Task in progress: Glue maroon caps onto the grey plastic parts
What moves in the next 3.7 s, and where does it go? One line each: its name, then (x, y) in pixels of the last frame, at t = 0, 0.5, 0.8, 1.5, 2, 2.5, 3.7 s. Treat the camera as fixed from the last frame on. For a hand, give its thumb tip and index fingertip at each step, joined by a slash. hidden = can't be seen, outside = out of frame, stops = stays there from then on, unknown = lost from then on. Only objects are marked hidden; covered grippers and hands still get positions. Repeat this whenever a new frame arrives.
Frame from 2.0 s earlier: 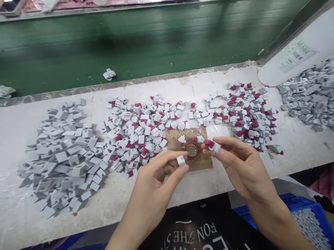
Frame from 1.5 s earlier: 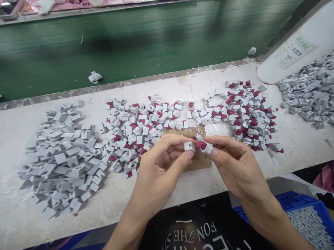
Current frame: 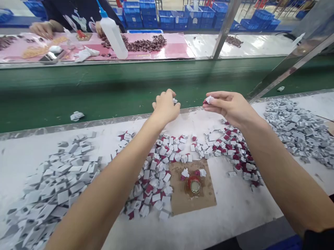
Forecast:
grey plastic block: (123, 116) (8, 143) stops
grey part with maroon cap: (175, 101) (8, 143) stops
grey part with maroon cap: (209, 100) (208, 245) outside (217, 219) (206, 207) (211, 213) outside
grey plastic block: hidden hidden hidden (114, 224) (140, 246) (172, 242) hidden
left hand: (179, 108)/(180, 100) (210, 221)/(212, 220) (153, 247)/(155, 236) (113, 229)/(111, 225) (141, 248)/(144, 233) (173, 235)/(177, 232) outside
right hand: (206, 99)/(204, 97) (216, 225)/(211, 215) (221, 243)/(214, 227) (216, 205)/(213, 195) (210, 198)/(204, 191) (213, 200)/(210, 196) outside/(222, 245)

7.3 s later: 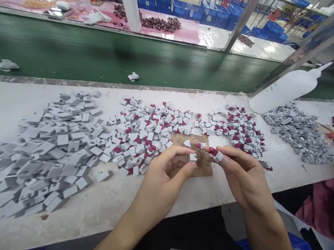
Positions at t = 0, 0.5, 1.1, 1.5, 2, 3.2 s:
grey part with maroon cap: (216, 154) (209, 155) (190, 149) (194, 89) (185, 82) (162, 75)
grey plastic block: (193, 158) (198, 153) (184, 148) (189, 90) (181, 82) (162, 75)
left hand: (198, 161)/(197, 156) (205, 155)/(206, 151) (190, 158)/(192, 144) (127, 184)/(128, 175) (99, 184)/(99, 174) (154, 167)/(157, 160)
right hand: (219, 155)/(216, 149) (215, 158)/(212, 152) (199, 150)/(194, 148) (192, 88)/(194, 88) (188, 75)/(187, 83) (215, 137)/(212, 139)

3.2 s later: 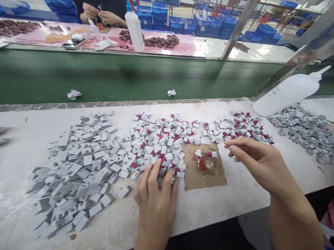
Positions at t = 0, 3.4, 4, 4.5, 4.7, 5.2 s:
grey part with maroon cap: hidden hidden (231, 131) (229, 153) (230, 154) (226, 161)
grey plastic block: hidden hidden hidden (158, 188) (175, 190) (189, 178)
right hand: (227, 145)/(224, 147) (226, 132)/(223, 130) (227, 129)/(230, 128) (229, 155)/(226, 153) (231, 155)/(228, 153) (229, 162)/(227, 158)

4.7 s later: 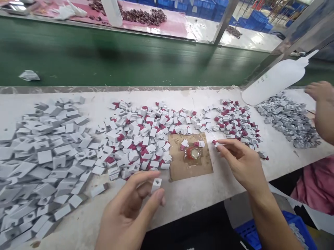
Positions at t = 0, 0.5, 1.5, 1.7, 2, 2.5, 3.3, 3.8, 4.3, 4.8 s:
grey part with maroon cap: (217, 144) (211, 151) (203, 157) (202, 157) (202, 158) (201, 158) (203, 157) (201, 158) (206, 160) (205, 163)
grey plastic block: (157, 184) (171, 171) (178, 168) (177, 168) (178, 174) (191, 175) (203, 186) (183, 170) (196, 160) (197, 162)
left hand: (160, 183)/(155, 177) (177, 172)/(174, 166) (181, 168)/(176, 159) (182, 167)/(180, 164) (187, 174)/(175, 178) (181, 171)/(180, 174) (201, 189)/(209, 186) (187, 166)/(188, 159) (204, 159)/(202, 153) (203, 163)/(206, 161)
right hand: (217, 145)/(215, 143) (214, 152)/(212, 148) (208, 159)/(203, 155) (208, 159)/(202, 156) (207, 159)/(201, 155) (206, 160)/(201, 157) (209, 159)/(203, 156) (206, 158)/(201, 156) (211, 158)/(210, 152) (204, 164)/(203, 160)

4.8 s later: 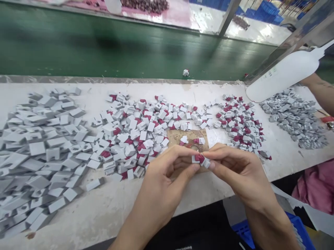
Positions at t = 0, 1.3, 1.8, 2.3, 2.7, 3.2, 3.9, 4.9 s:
grey part with maroon cap: (204, 160) (134, 63) stops
grey plastic block: (195, 159) (134, 63) stops
grey part with maroon cap: hidden (217, 103) (215, 129) (214, 148) (205, 153) (203, 155) (202, 156) (208, 153)
grey plastic block: hidden hidden hidden (138, 166) hidden hidden (168, 196) (197, 150)
left hand: (202, 160)/(206, 158) (148, 73)/(147, 68) (87, 128)/(92, 125) (140, 172)/(136, 165) (167, 193)/(184, 186) (165, 199)/(176, 187) (160, 202)/(170, 200) (202, 154)/(206, 149)
right hand: (203, 161)/(202, 156) (208, 118)/(205, 110) unknown

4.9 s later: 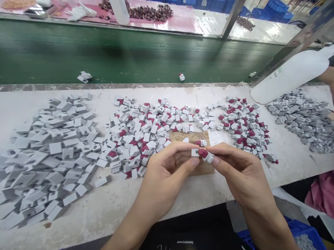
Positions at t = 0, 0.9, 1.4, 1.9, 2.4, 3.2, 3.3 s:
grey part with maroon cap: (206, 156) (156, 64) (128, 61) stops
grey plastic block: (195, 153) (152, 63) (128, 61) stops
grey part with maroon cap: (182, 77) (169, 75) (203, 124) (216, 149) (208, 151) stops
grey plastic block: hidden hidden hidden hidden (120, 126) (192, 154) (196, 153)
left hand: (201, 157)/(205, 151) (162, 72)/(157, 70) (134, 91)/(136, 86) (90, 119)/(92, 121) (123, 126)/(121, 122) (196, 156)/(196, 152) (201, 154)/(202, 151)
right hand: (207, 157)/(204, 149) (163, 75)/(166, 72) (206, 127)/(207, 124) (219, 155)/(219, 150) (212, 157)/(208, 151) (214, 156)/(212, 149) (215, 155)/(214, 148)

